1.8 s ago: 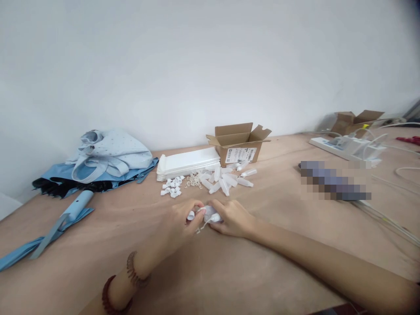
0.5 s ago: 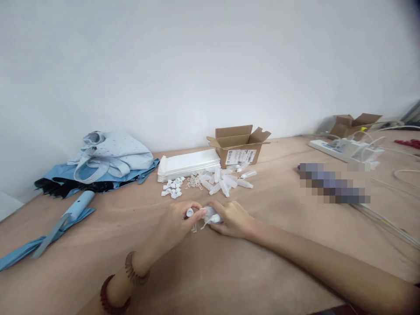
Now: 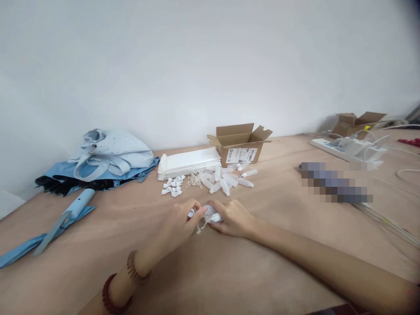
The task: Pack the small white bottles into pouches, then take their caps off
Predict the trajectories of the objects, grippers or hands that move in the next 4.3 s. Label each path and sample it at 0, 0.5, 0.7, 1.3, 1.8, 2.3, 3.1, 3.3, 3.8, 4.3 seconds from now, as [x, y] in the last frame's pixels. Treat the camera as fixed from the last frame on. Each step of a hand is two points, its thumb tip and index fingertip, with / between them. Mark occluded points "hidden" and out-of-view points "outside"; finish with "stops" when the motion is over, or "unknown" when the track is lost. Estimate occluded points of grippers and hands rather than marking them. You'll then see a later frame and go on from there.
handful of white bottle caps: [191, 214] [191, 213] [191, 212] [186, 208] [188, 210] [186, 213] [185, 212] [186, 212] [192, 210] [181, 209]
left hand: [205, 207]/[201, 218] [206, 207]/[200, 219] [205, 206]/[197, 222] [202, 203]/[194, 220] [203, 206]/[197, 215] [205, 207]/[195, 223] [205, 204]/[195, 221] [208, 209]/[196, 222] [198, 198]/[192, 217] [200, 202]/[193, 217]

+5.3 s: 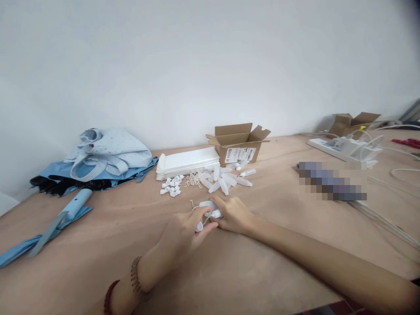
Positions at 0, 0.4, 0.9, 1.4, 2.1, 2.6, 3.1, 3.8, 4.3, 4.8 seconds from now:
handful of white bottle caps: [199, 227] [203, 229] [201, 227] [201, 226] [199, 224] [198, 221] [204, 224] [195, 263] [171, 203] [175, 183]
left hand: [213, 224]/[212, 214] [213, 222]/[213, 214] [210, 220]/[210, 215] [212, 220]/[209, 221] [213, 216]/[205, 231] [213, 211]/[208, 231] [210, 210]/[210, 231] [220, 264]/[217, 280] [181, 191]/[183, 202] [178, 177]/[173, 181]

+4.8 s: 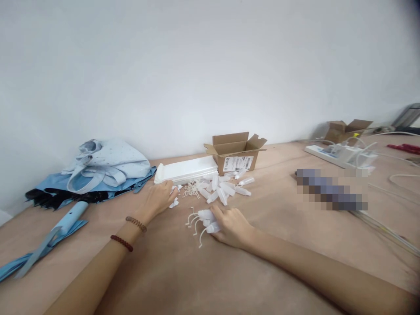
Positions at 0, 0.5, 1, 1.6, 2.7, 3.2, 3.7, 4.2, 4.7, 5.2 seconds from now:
bunch of small translucent white bottles: [209, 220] [210, 221] [210, 220] [218, 217] [217, 221] [213, 229] [216, 226] [219, 219] [222, 227] [218, 239]
bunch of thin white cords with plugs: [195, 224] [196, 224] [196, 223] [204, 222] [204, 228] [203, 243] [204, 233] [196, 221] [199, 224] [197, 229]
left hand: [176, 187]/[171, 191] [177, 188]/[175, 191] [175, 191]/[174, 193] [177, 217]/[161, 185] [188, 213]/[186, 199] [220, 264]/[216, 220] [207, 232]/[200, 250] [192, 219]/[177, 235] [200, 219]/[204, 231] [203, 225]/[199, 242]
right hand: [214, 228]/[213, 217] [213, 227]/[213, 216] [213, 227]/[213, 216] [222, 225]/[221, 215] [221, 226]/[216, 215] [217, 223]/[211, 219] [221, 226]/[212, 218] [223, 220]/[216, 211] [223, 229]/[214, 218] [220, 237]/[213, 228]

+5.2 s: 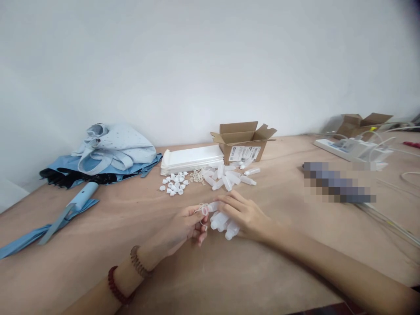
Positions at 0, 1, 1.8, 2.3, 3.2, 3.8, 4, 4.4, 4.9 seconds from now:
bunch of small translucent white bottles: [223, 221] [223, 219] [221, 220] [221, 215] [219, 170] [222, 173] [222, 173] [224, 174] hidden
bunch of thin white cords with plugs: [203, 211] [193, 197] [198, 175] hidden hidden hidden hidden hidden hidden
left hand: [209, 208]/[205, 223] [192, 189]/[190, 200] [194, 174]/[192, 178] [211, 176]/[215, 173] [231, 191]/[214, 162] [234, 191]/[218, 161] stops
right hand: [224, 220]/[218, 212] [228, 222]/[214, 208] [227, 223]/[218, 211] [225, 219]/[216, 206] [217, 176]/[218, 169] [219, 183]/[216, 167] [219, 185]/[216, 166] [221, 189]/[218, 159] [238, 174]/[234, 156]

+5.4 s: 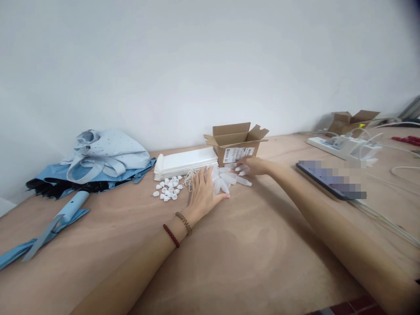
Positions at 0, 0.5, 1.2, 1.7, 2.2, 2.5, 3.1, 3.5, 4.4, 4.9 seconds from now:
bunch of small white-capped bottles: [241, 170] [239, 161] [236, 165] [238, 166] [238, 164] [236, 157] [215, 163] [217, 191] [212, 209] [214, 210]
left hand: [229, 196]/[214, 167] [229, 196]/[214, 166] [228, 195]/[214, 166] [227, 194]/[213, 167] [228, 193]/[213, 166] [219, 182]/[212, 167] [212, 173]/[214, 173] [213, 192]/[213, 199] [202, 211]/[205, 201] [203, 213]/[210, 200]
right hand: [247, 174]/[236, 167] [242, 164]/[239, 163] [234, 168]/[233, 167] [240, 169]/[240, 167] [240, 165]/[239, 165] [237, 159]/[237, 159] [210, 167]/[212, 168] [209, 197]/[215, 194] [205, 223]/[202, 203] [204, 227]/[210, 216]

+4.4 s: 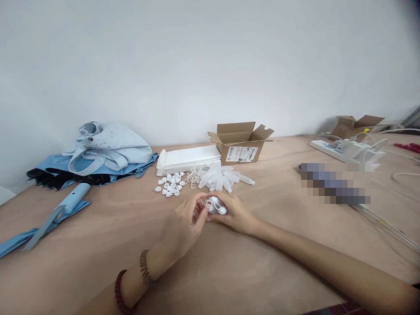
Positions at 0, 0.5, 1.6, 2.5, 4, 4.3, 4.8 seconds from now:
left hand: [205, 208]/[208, 198] [205, 210]/[213, 198] [192, 200]/[193, 204] [205, 209]/[204, 217] [205, 214]/[207, 217] stops
right hand: [207, 220]/[205, 200] [206, 223]/[212, 213] [217, 203]/[215, 198] [215, 209]/[212, 207] [218, 206]/[214, 202] stops

